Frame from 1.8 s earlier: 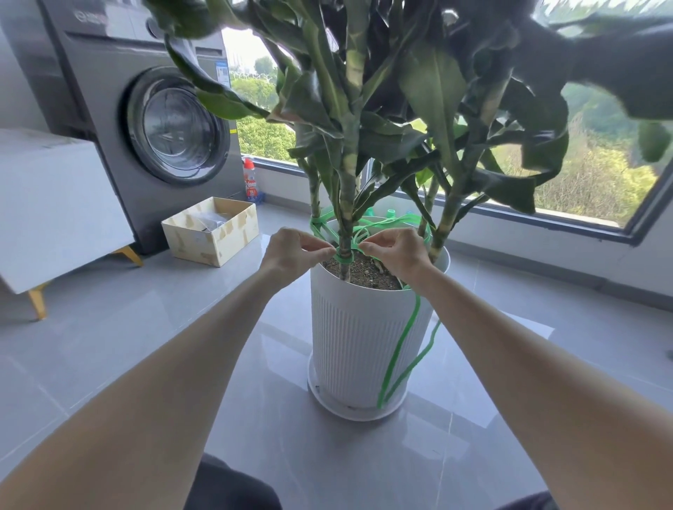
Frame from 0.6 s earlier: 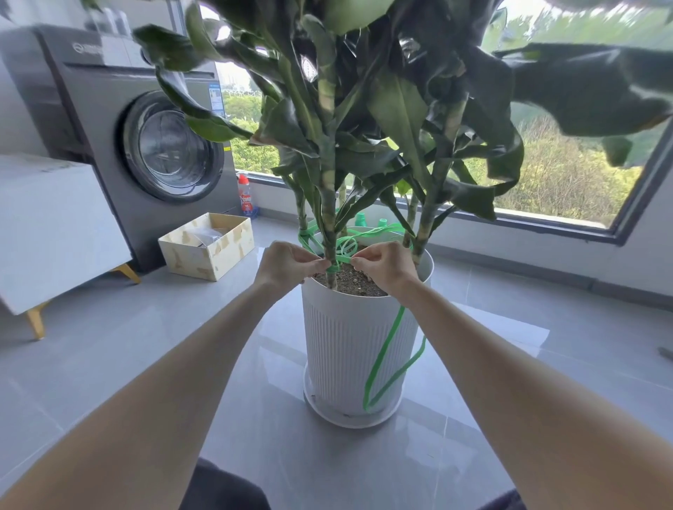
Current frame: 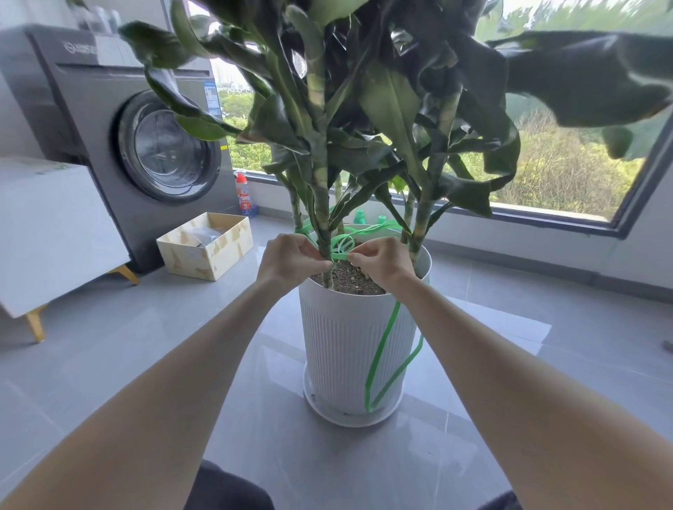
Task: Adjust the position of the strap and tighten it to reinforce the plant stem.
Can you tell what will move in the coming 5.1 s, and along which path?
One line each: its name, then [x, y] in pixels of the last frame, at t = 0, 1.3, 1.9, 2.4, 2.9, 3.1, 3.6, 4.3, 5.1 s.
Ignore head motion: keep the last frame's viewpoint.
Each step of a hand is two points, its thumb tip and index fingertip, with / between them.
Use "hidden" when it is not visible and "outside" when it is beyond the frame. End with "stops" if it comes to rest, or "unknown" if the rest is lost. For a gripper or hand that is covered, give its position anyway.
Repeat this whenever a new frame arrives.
left hand: [334, 264]/[322, 261] [325, 267]/[319, 261] [320, 263]/[315, 253] [322, 264]/[318, 271] [325, 276]/[321, 279] [327, 275]/[324, 279] [329, 269]/[311, 249] [331, 266]/[317, 245] [333, 269]/[321, 259]
right hand: [350, 253]/[350, 253] [372, 257]/[371, 262] [358, 252]/[357, 249] [360, 252]/[358, 249] [358, 251]/[357, 249] [358, 252]/[358, 249] [359, 254]/[359, 252] [364, 252]/[359, 256] [370, 250]/[369, 265]

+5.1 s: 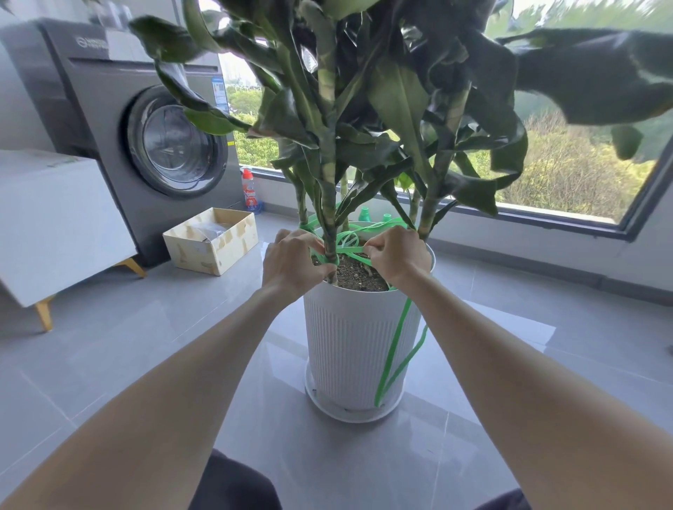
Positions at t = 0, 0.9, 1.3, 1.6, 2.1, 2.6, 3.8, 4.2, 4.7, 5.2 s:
green plastic strap: [352, 252] [354, 260] [356, 267] [359, 284] [355, 298] [351, 256] [355, 256] [346, 253] [329, 260] [328, 258]
left hand: [336, 265]/[324, 254] [334, 263]/[325, 267] [331, 260]/[330, 270] [348, 248]/[332, 272] [339, 258]/[321, 268] [332, 261]/[326, 268] [325, 261]/[319, 258] [325, 261]/[318, 258] [324, 260]/[317, 254] [321, 256]/[320, 250]
right hand: [373, 247]/[371, 262] [363, 271]/[367, 276] [367, 286]/[369, 288] [368, 303]/[365, 302] [360, 316]/[353, 316] [382, 339]/[366, 327] [374, 283]/[370, 280] [349, 273]/[348, 269] [327, 265]/[333, 263] [332, 264]/[332, 262]

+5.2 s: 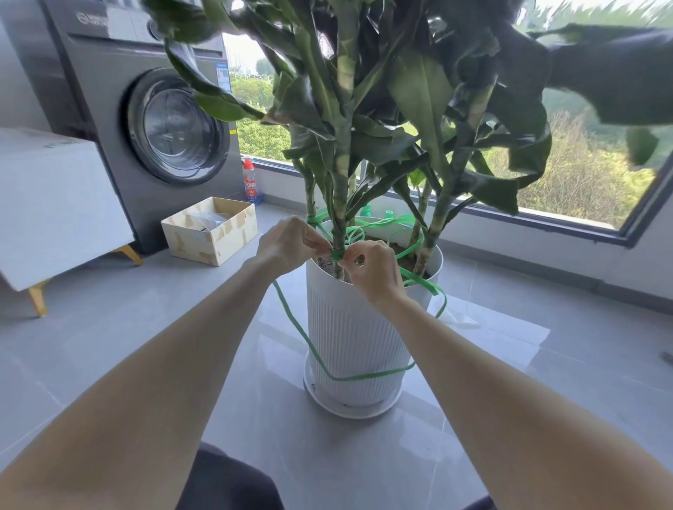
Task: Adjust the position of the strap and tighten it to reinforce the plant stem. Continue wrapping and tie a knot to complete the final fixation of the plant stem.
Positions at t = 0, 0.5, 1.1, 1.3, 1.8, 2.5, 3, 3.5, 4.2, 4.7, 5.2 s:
green plastic strap: [339, 253] [338, 253] [339, 254] [341, 254] [361, 250] [367, 253] [358, 249] [357, 249] [355, 247] [337, 253] [340, 254]
left hand: [331, 251]/[330, 244] [333, 248]/[329, 242] [336, 245]/[335, 234] [339, 240]/[337, 230] [332, 240]/[328, 232] [324, 250]/[336, 243] [307, 250]/[299, 235] [296, 235]/[297, 238] [314, 199]/[318, 210] [305, 203]/[317, 210] [315, 212]/[323, 219]
right hand: [342, 259]/[342, 258] [340, 262]/[344, 258] [342, 263]/[348, 257] [343, 263]/[349, 258] [380, 250]/[377, 247] [389, 258]/[388, 257] [378, 265]/[376, 265] [379, 264]/[377, 265] [373, 240]/[370, 242] [328, 234]/[330, 241] [356, 238]/[354, 241]

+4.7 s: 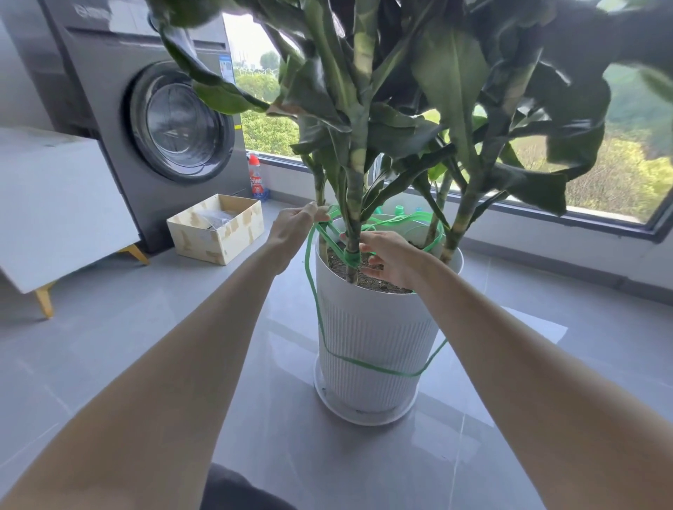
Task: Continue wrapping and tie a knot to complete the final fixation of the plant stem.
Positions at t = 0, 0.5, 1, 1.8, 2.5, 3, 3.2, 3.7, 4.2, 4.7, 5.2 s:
green plastic strap: [350, 256] [354, 256] [370, 243] [384, 251] [386, 250] [389, 256] [391, 255] [390, 257] [385, 256] [373, 248] [370, 245]
left hand: [315, 202]/[328, 209] [326, 211]/[335, 218] [352, 250]/[350, 238] [363, 255]/[358, 240] [360, 259]/[350, 247] [329, 280]/[314, 253] [323, 277]/[329, 288] [273, 225]/[286, 230] [317, 214]/[317, 210] [321, 213]/[318, 213] [339, 220]/[339, 220]
right hand: [340, 235]/[342, 242] [371, 239]/[368, 242] [381, 237]/[386, 245] [403, 241]/[408, 249] [413, 237]/[420, 240] [436, 238]/[415, 238] [428, 240]/[417, 237] [428, 236]/[411, 230] [401, 257]/[413, 240] [402, 247]/[384, 214] [394, 243]/[390, 260]

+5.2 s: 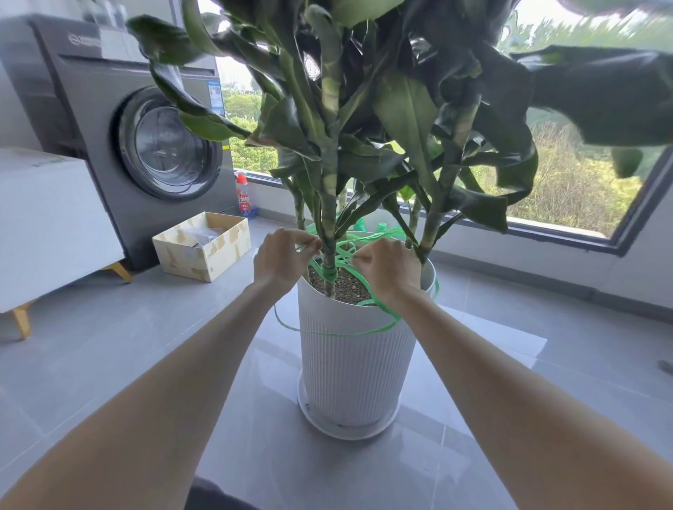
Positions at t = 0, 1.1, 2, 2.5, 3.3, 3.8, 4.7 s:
green plastic strap: [345, 261] [346, 262] [337, 299] [349, 263] [359, 263] stops
left hand: [316, 238]/[316, 238] [282, 288]/[267, 292] [327, 316]/[329, 311] [285, 335]/[296, 332] [293, 245]/[301, 245] [310, 244]/[321, 239] [323, 249]/[336, 239]
right hand: [368, 259]/[363, 275] [392, 257]/[389, 264] [349, 326]/[352, 319] [357, 308]/[363, 306] [432, 264]/[422, 275] [430, 252]/[419, 259] [409, 284]/[406, 282]

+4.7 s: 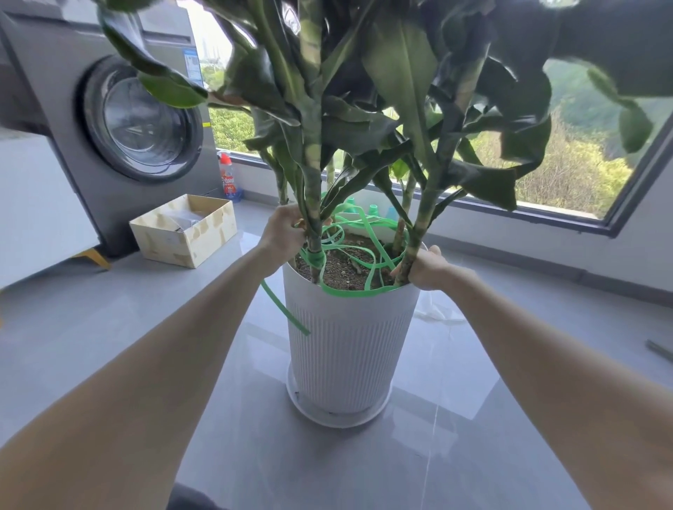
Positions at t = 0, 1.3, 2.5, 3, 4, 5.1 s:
green plastic strap: [349, 249] [370, 247] [370, 244] [368, 238] [347, 235] [384, 235]
left hand: [308, 231]/[323, 221] [302, 247]/[320, 236] [292, 265]/[281, 240] [279, 224]/[275, 226] [278, 182]/[275, 178] [297, 231]/[298, 215]
right hand: [402, 269]/[399, 266] [471, 278]/[475, 277] [481, 329]/[490, 329] [453, 278]/[449, 285] [423, 280]/[422, 286] [487, 270]/[484, 281]

